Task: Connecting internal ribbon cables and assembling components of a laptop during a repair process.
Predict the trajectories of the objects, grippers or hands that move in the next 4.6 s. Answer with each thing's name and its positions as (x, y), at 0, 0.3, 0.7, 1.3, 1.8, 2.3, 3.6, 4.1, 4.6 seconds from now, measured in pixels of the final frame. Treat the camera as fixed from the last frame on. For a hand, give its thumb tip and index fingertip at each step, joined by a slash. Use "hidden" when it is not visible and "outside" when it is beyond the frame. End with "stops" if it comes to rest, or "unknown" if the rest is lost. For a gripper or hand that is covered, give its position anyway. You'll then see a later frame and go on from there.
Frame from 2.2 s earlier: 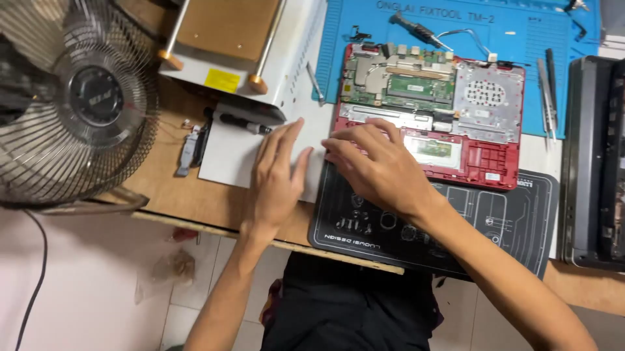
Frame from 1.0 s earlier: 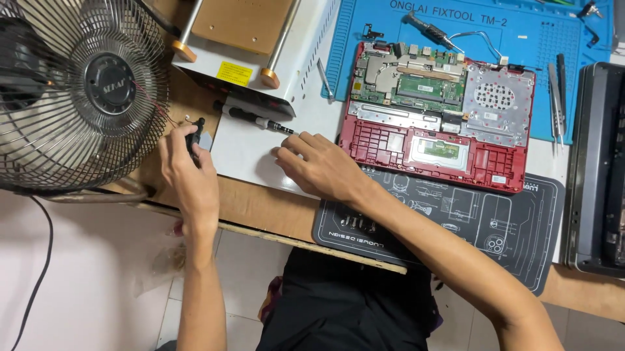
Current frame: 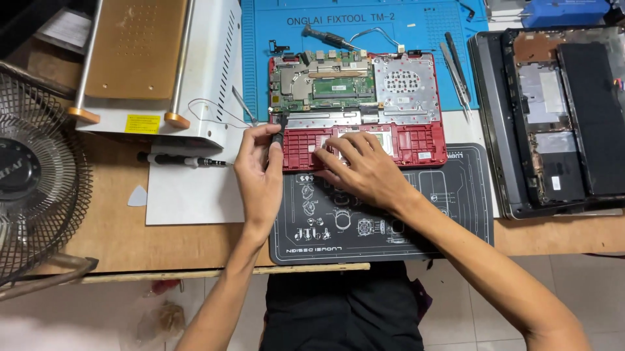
black laptop speaker module: (278, 135) (310, 109) (319, 108) (284, 99) (272, 107) (281, 119) (285, 122) (281, 124) (293, 115)
black laptop speaker module: hidden hidden (346, 96) (422, 93) (434, 79) (433, 100) (434, 108) stops
left hand: (276, 145)/(279, 128) (303, 115)/(308, 98) (324, 117)/(316, 105) (285, 105)/(275, 90) (276, 106)/(274, 91) (288, 114)/(291, 103) (295, 117)/(297, 109) (294, 112)/(299, 113) (261, 118)/(276, 114)
right hand: (321, 171)/(320, 152) (319, 141)/(323, 118) (334, 107)/(337, 103) (420, 85)/(418, 74) (423, 67)/(428, 65) (423, 90)/(428, 92) (309, 118)/(306, 119) (308, 118)/(307, 119) (313, 112)/(312, 112)

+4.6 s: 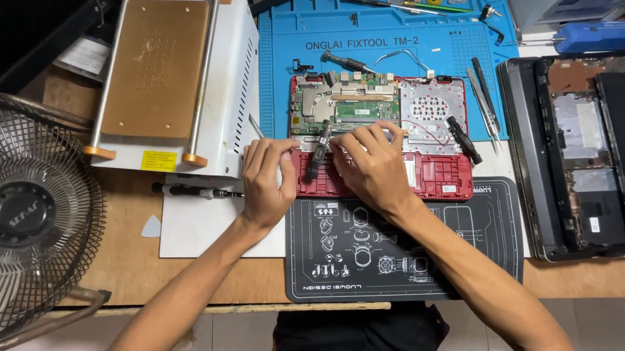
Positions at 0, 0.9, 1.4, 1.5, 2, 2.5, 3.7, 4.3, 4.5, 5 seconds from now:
black laptop speaker module: (318, 151) (298, 162) stops
left hand: (284, 152)/(299, 147) (292, 150)/(298, 132) (297, 160)/(304, 129) (298, 161)/(302, 128) (295, 159)/(301, 126) (295, 159)/(302, 129) (293, 153)/(299, 131) (291, 153)/(303, 140) stops
right hand: (337, 144)/(336, 144) (316, 154)/(317, 157) (318, 157)/(313, 156) (319, 158)/(313, 156) (323, 156)/(313, 152) (320, 160)/(309, 155) (316, 181)/(304, 180) stops

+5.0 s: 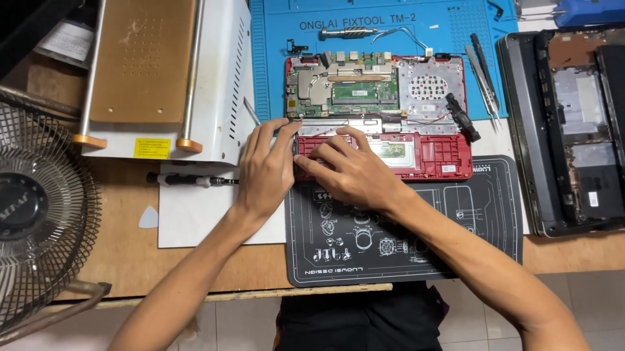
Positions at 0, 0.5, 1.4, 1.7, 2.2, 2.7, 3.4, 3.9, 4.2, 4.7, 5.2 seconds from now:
silver metal tweezers: (483, 85) (473, 51) (505, 28) (459, 65) (372, 151) (366, 129) (359, 138) (356, 140) (356, 142) (358, 146) (357, 149)
left hand: (287, 141)/(299, 127) (309, 149)/(313, 129) (307, 147)/(305, 126) (306, 148)/(304, 127) (307, 147)/(306, 128) (307, 148)/(303, 128) (307, 150)/(302, 130) (306, 150)/(299, 140) (306, 148)/(302, 139) stops
right hand: (315, 165)/(303, 162) (467, 67)/(471, 60) (506, 61)/(517, 34) (460, 62)/(461, 44) (358, 144)/(353, 139) (356, 131)/(361, 126) (347, 141)/(348, 136) (346, 143)/(348, 138) (347, 144)/(349, 140) (347, 148)/(350, 145) (345, 151)/(346, 148)

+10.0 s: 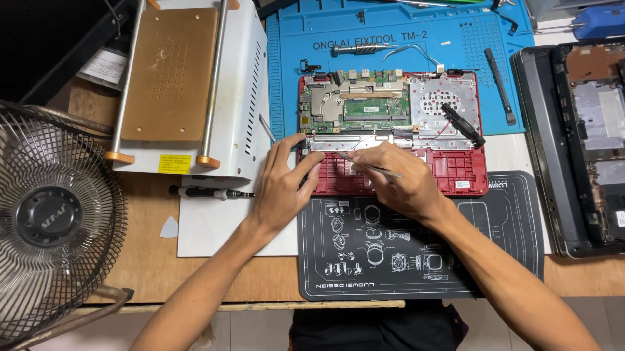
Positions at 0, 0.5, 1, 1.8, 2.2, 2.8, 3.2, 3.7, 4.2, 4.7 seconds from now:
silver metal tweezers: (369, 165) (368, 165) (370, 166) (369, 166) (369, 166) (368, 165) (368, 165) (369, 166) (369, 165) (391, 150)
right hand: (355, 167)/(356, 167) (355, 166)/(354, 166) (357, 166)/(356, 167) (357, 166)/(355, 167) (357, 166)/(356, 167) (359, 166)/(356, 167) (357, 166)/(354, 167) (356, 166)/(354, 166) (356, 166)/(354, 165) (378, 152)/(379, 148)

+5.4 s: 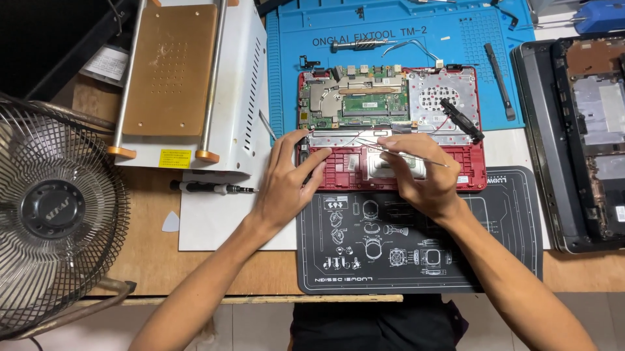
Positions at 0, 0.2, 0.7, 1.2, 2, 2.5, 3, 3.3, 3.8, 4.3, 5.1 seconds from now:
black laptop speaker module: (461, 120) (461, 120) (461, 120) (483, 122) (476, 124) stops
silver metal tweezers: (402, 153) (413, 155) (502, 90) (465, 109) (484, 102) (416, 140) (410, 138) (409, 138) (409, 140) (408, 142) (407, 145)
left hand: (320, 164)/(328, 155) (321, 165)/(327, 154) (323, 164)/(329, 149) (322, 164)/(329, 149) (322, 164)/(329, 148) (321, 164)/(329, 153) (320, 165)/(328, 154) (321, 165)/(329, 154) (321, 165)/(328, 154) (325, 167)/(329, 153) (342, 168)/(341, 152)
right hand: (384, 150)/(388, 147) (391, 149)/(399, 146) (489, 89)/(503, 110) (468, 131)/(471, 107) (480, 109)/(470, 87) (390, 145)/(391, 137) (388, 145)/(387, 139) (386, 144)/(383, 139) (388, 146)/(383, 143) stops

